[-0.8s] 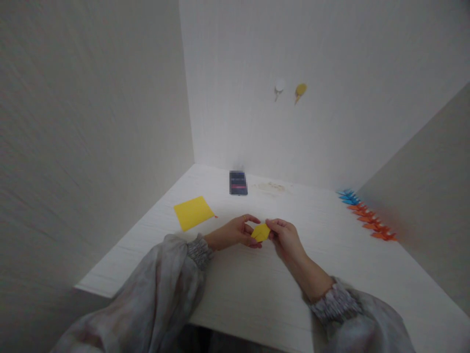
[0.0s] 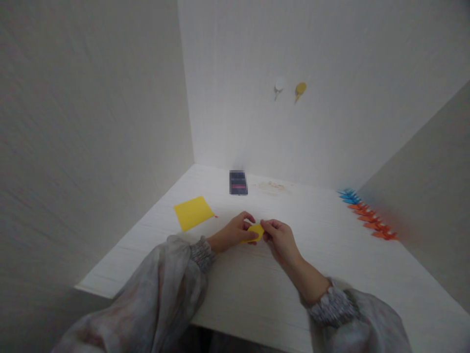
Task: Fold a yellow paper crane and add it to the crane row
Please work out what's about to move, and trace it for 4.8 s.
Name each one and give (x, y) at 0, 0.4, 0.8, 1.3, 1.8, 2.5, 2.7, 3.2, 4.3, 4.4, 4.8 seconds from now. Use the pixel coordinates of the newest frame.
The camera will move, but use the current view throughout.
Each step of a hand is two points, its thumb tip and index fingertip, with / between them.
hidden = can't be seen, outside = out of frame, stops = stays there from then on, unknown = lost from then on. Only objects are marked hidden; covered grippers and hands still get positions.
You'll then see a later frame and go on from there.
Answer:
left hand: (261, 235)/(254, 224) (260, 235)/(253, 224) (260, 237)/(254, 226) (250, 234)/(255, 235) (249, 235)/(256, 235) (249, 236)/(254, 236) (249, 236)/(251, 237) (252, 234)/(252, 237) (254, 235)/(250, 240) (254, 235)/(250, 240) (250, 234)/(253, 237)
right hand: (262, 220)/(263, 229) (262, 220)/(263, 229) (262, 222)/(263, 230) (261, 233)/(257, 234) (255, 239)/(251, 240) (258, 238)/(253, 238) (257, 240)/(255, 241) (257, 241)/(259, 244) (256, 240)/(251, 241) (256, 239)/(251, 241) (255, 234)/(253, 238)

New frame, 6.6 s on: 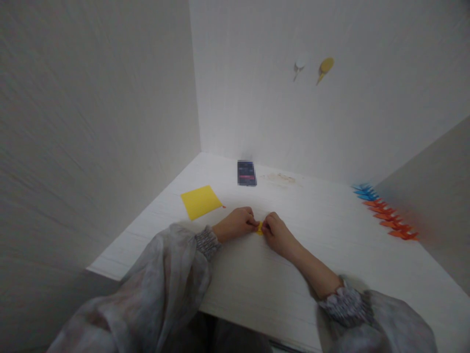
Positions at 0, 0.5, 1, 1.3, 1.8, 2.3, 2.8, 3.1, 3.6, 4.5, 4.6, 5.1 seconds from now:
partly folded yellow origami paper: (259, 228) (260, 228) (259, 226) (260, 228) (260, 227) (260, 227) (263, 230) (262, 239) (256, 240) (257, 236) stops
left hand: (260, 228)/(258, 232) (259, 227)/(258, 231) (262, 229)/(256, 226) (258, 230)/(256, 224) (259, 230)/(256, 224) (255, 229)/(256, 224) (256, 229)/(259, 228) (259, 228)/(264, 230) (259, 230)/(263, 232) (261, 230)/(266, 232) (260, 231)/(263, 233) (258, 239)/(261, 242)
right hand: (265, 227)/(264, 230) (266, 227)/(263, 228) (264, 229)/(263, 225) (268, 231)/(265, 226) (263, 229)/(263, 224) (267, 231)/(264, 225) (269, 225)/(266, 219) (265, 232)/(263, 228) (264, 236)/(261, 237) (260, 240)/(260, 241) stops

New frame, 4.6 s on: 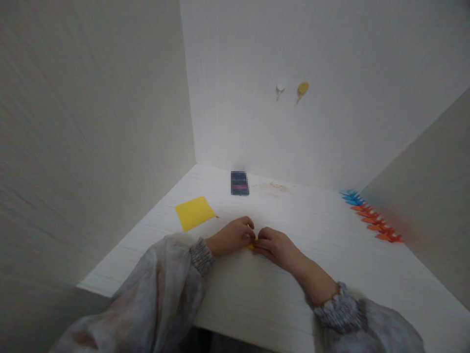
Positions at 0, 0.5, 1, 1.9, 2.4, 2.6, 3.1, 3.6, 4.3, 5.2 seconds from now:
right hand: (254, 250)/(254, 250) (257, 249)/(252, 252) (257, 247)/(253, 250) (259, 242)/(255, 246) (258, 241)/(257, 245) (258, 241)/(256, 245) (258, 241)/(257, 244) (259, 241)/(260, 243) (261, 236)/(261, 239) (263, 245)/(262, 243)

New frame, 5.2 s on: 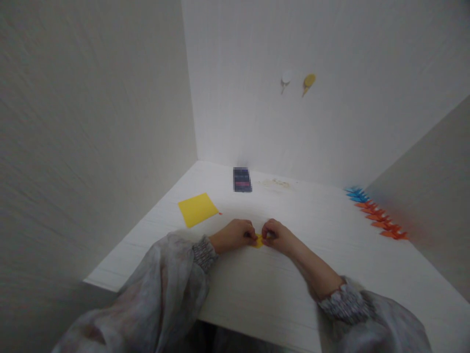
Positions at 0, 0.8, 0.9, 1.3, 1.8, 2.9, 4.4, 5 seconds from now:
partly folded yellow origami paper: (259, 241) (257, 241) (257, 240) (258, 241) (260, 240) (255, 232) (253, 236) (253, 236)
left hand: (258, 244)/(255, 243) (255, 243)/(255, 248) (254, 244)/(254, 248) (257, 243)/(253, 249) (261, 244)/(258, 238) (257, 233)/(260, 226) (254, 239)/(255, 232) (253, 239)/(254, 228)
right hand: (266, 242)/(264, 239) (261, 239)/(264, 238) (260, 239)/(264, 238) (266, 240)/(264, 237) (265, 240)/(265, 236) (263, 235)/(258, 235) (257, 246)/(255, 247) (256, 250)/(256, 248)

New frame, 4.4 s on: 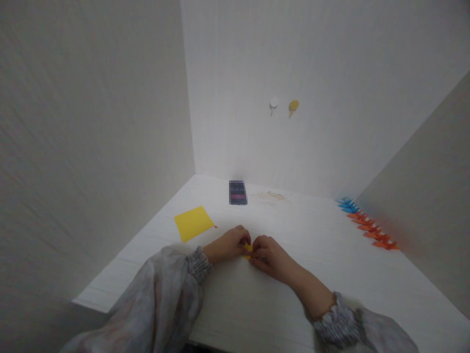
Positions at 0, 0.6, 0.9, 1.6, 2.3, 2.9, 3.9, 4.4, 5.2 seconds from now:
right hand: (252, 259)/(250, 261) (252, 265)/(252, 262) (252, 264)/(246, 255) (252, 260)/(252, 260) (253, 259)/(251, 262) (254, 252)/(251, 255) (254, 251)/(251, 254) stops

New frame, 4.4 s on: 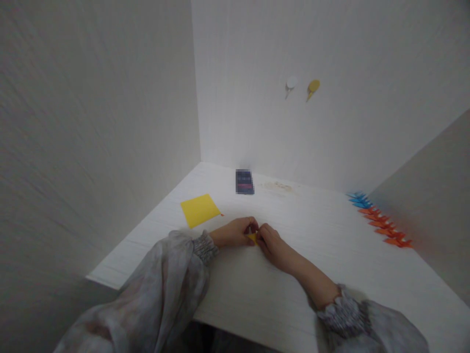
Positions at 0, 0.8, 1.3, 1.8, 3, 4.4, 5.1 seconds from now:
right hand: (258, 239)/(256, 242) (258, 238)/(255, 240) (262, 241)/(254, 238) (254, 240)/(259, 236) (265, 243)/(262, 232) (258, 247)/(252, 247) (257, 246)/(252, 248)

